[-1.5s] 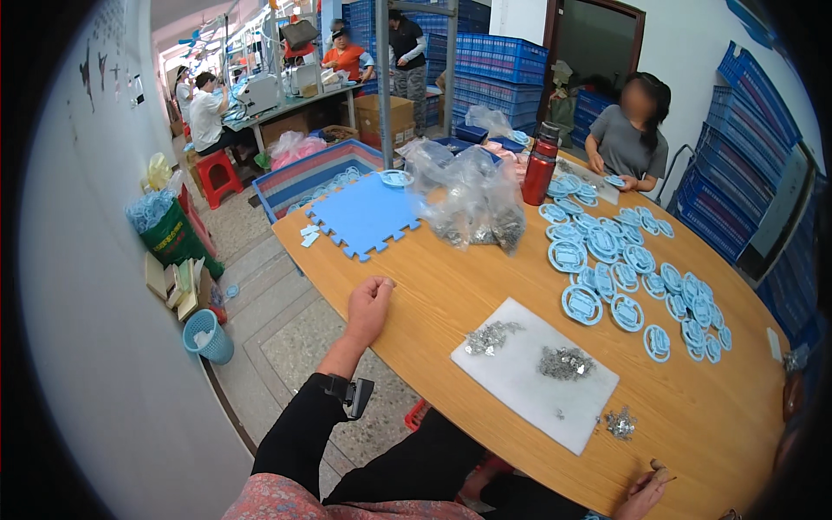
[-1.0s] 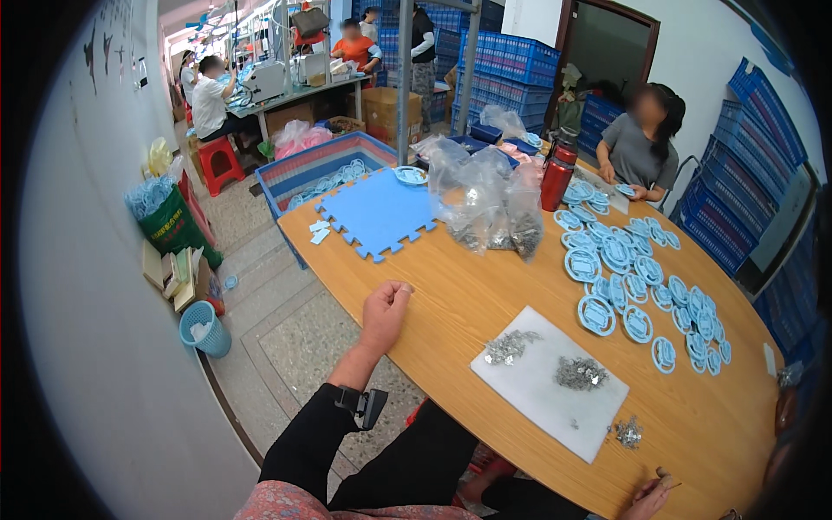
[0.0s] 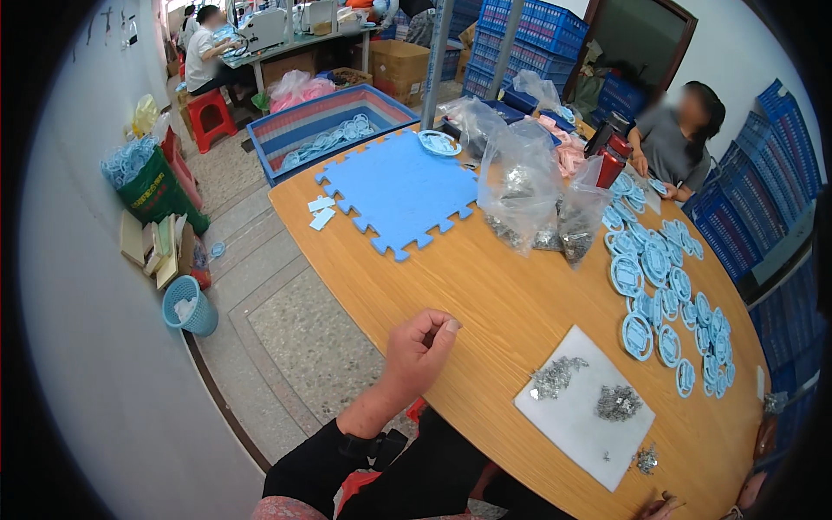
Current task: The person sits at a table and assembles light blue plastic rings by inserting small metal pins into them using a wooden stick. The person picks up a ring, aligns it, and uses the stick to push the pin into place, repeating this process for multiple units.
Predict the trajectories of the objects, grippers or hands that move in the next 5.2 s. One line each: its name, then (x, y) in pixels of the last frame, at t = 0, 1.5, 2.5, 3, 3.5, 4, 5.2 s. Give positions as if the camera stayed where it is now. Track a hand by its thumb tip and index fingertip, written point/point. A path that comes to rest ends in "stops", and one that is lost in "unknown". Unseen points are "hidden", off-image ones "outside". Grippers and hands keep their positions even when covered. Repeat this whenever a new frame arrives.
light blue plastic ring: (637, 337) (637, 337) (635, 341) (602, 484) (579, 479) (570, 475) (576, 471)
thin dark stick tool: (676, 506) hidden hidden hidden (676, 472) (645, 399) (643, 432)
left hand: (452, 325)/(453, 330) (476, 386)/(476, 393) (531, 407)/(526, 408) (577, 442)/(584, 428) (591, 456)/(584, 461) (581, 448)/(574, 453) (586, 439)/(582, 446)
right hand: (660, 494)/(665, 495) (686, 500)/(686, 487) (646, 360)/(648, 349) (622, 489)/(616, 480) (653, 478)/(650, 468) (645, 408)/(643, 398) (638, 440)/(639, 430)

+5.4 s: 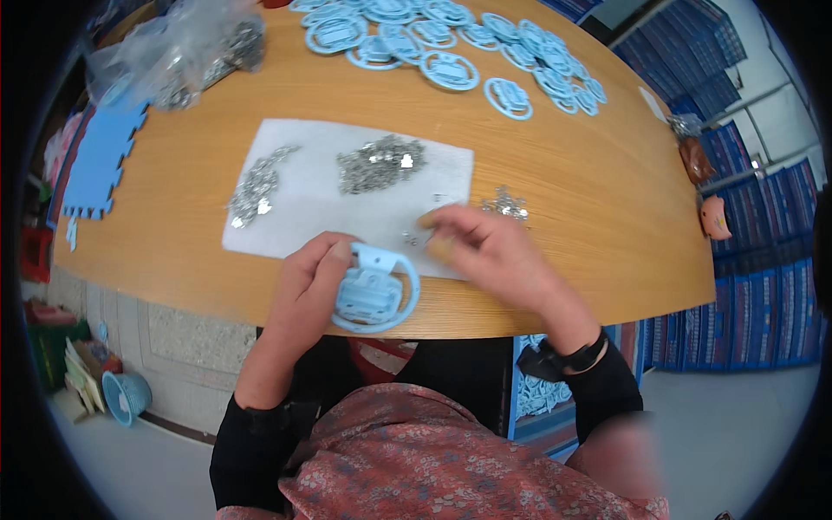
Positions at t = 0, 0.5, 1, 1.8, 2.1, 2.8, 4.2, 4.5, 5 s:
light blue plastic ring: (373, 289) (382, 296) (388, 292) (384, 317) (375, 322) (375, 322) (370, 323) (331, 312) (345, 316)
thin dark stick tool: hidden hidden hidden (395, 300) hidden hidden (479, 271) hidden hidden
left hand: (344, 247)/(362, 254) (349, 261)/(364, 255) (360, 268)/(368, 258) (379, 263)/(381, 271) (397, 285)/(390, 272) (394, 279)/(394, 259) (362, 291)/(374, 265) (336, 265)/(380, 259) (356, 275)/(386, 270)
right hand: (437, 249)/(427, 227) (462, 266)/(463, 257) (490, 222)/(493, 214) (413, 296)/(416, 280) (418, 297)/(420, 283) (428, 308)/(418, 293) (432, 285)/(412, 282) (398, 315)/(377, 282) (392, 342)/(367, 304)

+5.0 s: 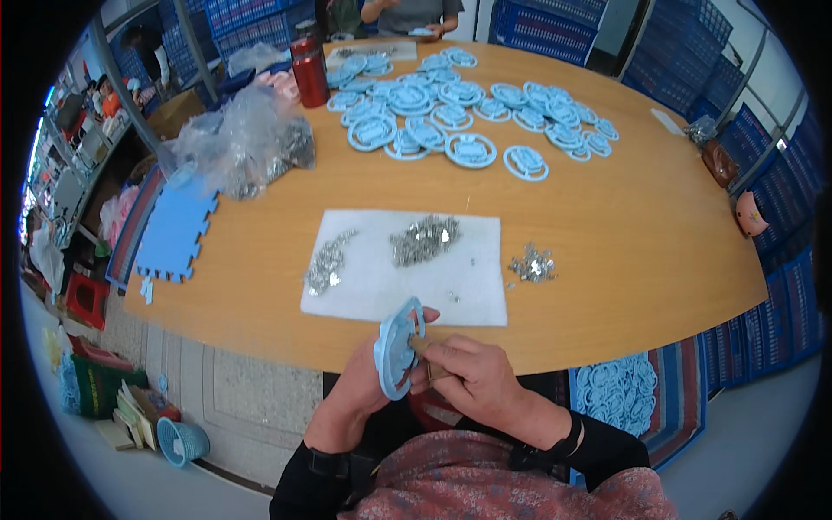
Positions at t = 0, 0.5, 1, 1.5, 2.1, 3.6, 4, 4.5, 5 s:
light blue plastic ring: (399, 347) (415, 330) (405, 295) (402, 316) (430, 324) (439, 345) (437, 347) (431, 345) (429, 344)
thin dark stick tool: hidden hidden (475, 308) hidden hidden (470, 301) (484, 290) (488, 291) (457, 322)
left hand: (408, 322)/(434, 320) (423, 317)/(439, 297) (405, 277)/(441, 270) (412, 300)/(439, 280) (418, 314)/(426, 288) (420, 309)/(433, 297) (435, 313)/(439, 316) (418, 306)/(430, 307) (418, 306)/(429, 304)
right hand: (439, 373)/(418, 343) (454, 350)/(434, 327) (442, 321)/(429, 288) (434, 351)/(415, 325) (445, 367)/(441, 338) (455, 314)/(444, 299) (456, 306)/(449, 300) (469, 314)/(467, 305) (458, 332)/(455, 316)

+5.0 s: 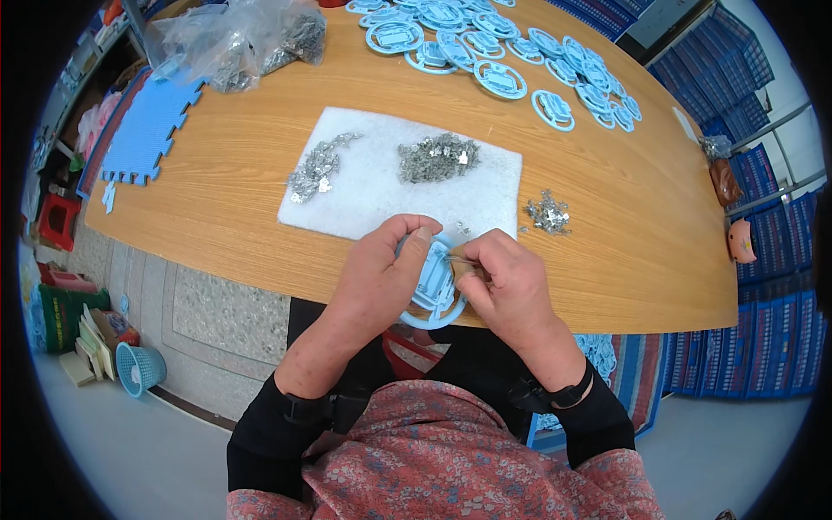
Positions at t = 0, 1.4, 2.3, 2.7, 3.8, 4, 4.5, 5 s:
light blue plastic ring: (428, 282) (433, 289) (441, 321) (398, 289) (363, 321) (358, 309) (378, 285) (351, 269)
thin dark stick tool: (465, 261) (471, 287) (512, 267) hidden hidden (361, 172) (405, 162) (397, 169)
left hand: (424, 234)/(434, 234) (432, 247)/(438, 234) (423, 310)/(460, 256) (409, 247)/(447, 247) (351, 316)/(356, 273) (341, 287)/(354, 254) (360, 276)/(365, 236) (354, 212)/(358, 201)
right hand: (464, 273)/(465, 254) (469, 290)/(474, 271) (471, 283)/(457, 290) (453, 280)/(458, 242) (344, 189)/(354, 184) (370, 191)/(376, 183) (383, 198)/(382, 200) (380, 203)/(381, 207)

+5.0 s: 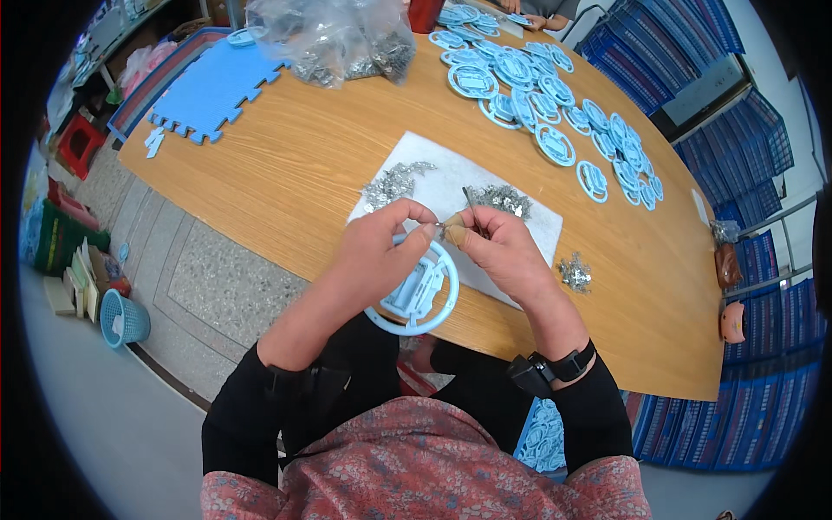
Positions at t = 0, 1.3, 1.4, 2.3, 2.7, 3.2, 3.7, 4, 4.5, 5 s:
light blue plastic ring: (411, 285) (432, 291) (432, 291) (438, 294) (441, 296) (442, 298) (439, 296) (451, 326) (399, 317) (395, 322)
thin dark stick tool: (472, 208) (510, 250) (512, 250) (473, 266) (456, 273) (477, 274) (498, 276) (499, 285) (493, 293) (520, 299)
small metal spring pin: (439, 226) (470, 274) (471, 266) hidden hidden hidden hidden hidden hidden hidden
left hand: (428, 236)/(430, 226) (429, 290)/(439, 255) (430, 291)/(435, 257) (432, 282)/(441, 266) (434, 284)/(438, 259) (435, 286)/(438, 259) (436, 286)/(441, 258) (445, 310)/(451, 271) (450, 318)/(472, 302) (455, 319)/(481, 325)
right hand: (452, 234)/(449, 237) (481, 274)/(474, 272) (479, 268)/(476, 260) (458, 293)/(455, 275) (473, 290)/(468, 269) (477, 298)/(467, 279) (484, 291)/(489, 272) (490, 303)/(481, 305) (471, 322)/(473, 316) (478, 327)/(480, 314)

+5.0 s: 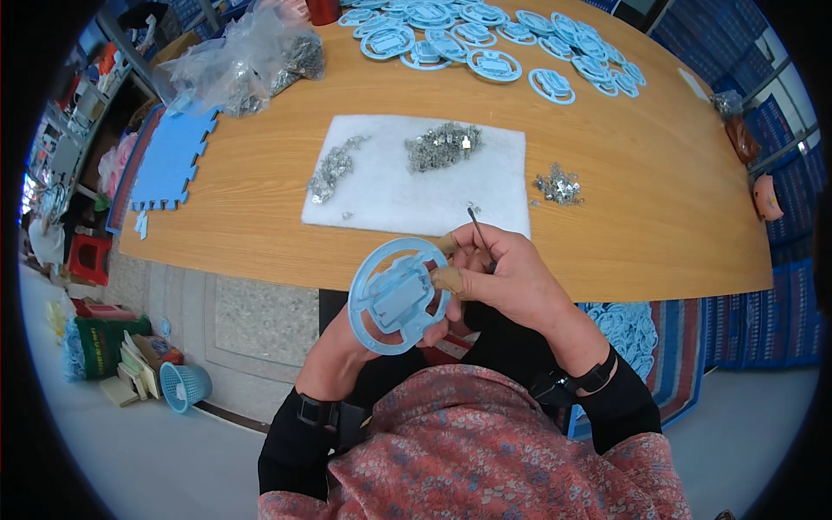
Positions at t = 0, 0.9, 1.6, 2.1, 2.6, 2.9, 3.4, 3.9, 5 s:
light blue plastic ring: (399, 295) (623, 354) hidden hidden hidden hidden hidden hidden hidden
light blue plastic ring: (494, 65) (494, 65) (510, 57) (506, 243) (469, 273) (465, 256) (458, 264) (446, 265) (461, 262)
thin dark stick tool: (480, 233) (666, 355) (639, 316) (585, 250) (555, 218) (540, 203) (519, 203) (477, 203) (524, 199)
left hand: (409, 276)/(451, 273) (507, 199)/(515, 191) (502, 53)/(505, 49) (472, 221)/(484, 213) (464, 239)/(473, 235) (457, 222)/(465, 219) (452, 229)/(462, 226) (439, 230)/(450, 217) (461, 225)/(465, 212)
right hand: (439, 276)/(443, 262) (650, 357)/(651, 358) (675, 299)/(669, 297) (557, 258)/(544, 248) (520, 269)/(516, 266) (546, 213)/(546, 199) (521, 218)/(520, 206) (491, 217)/(491, 204) (502, 224)/(508, 221)

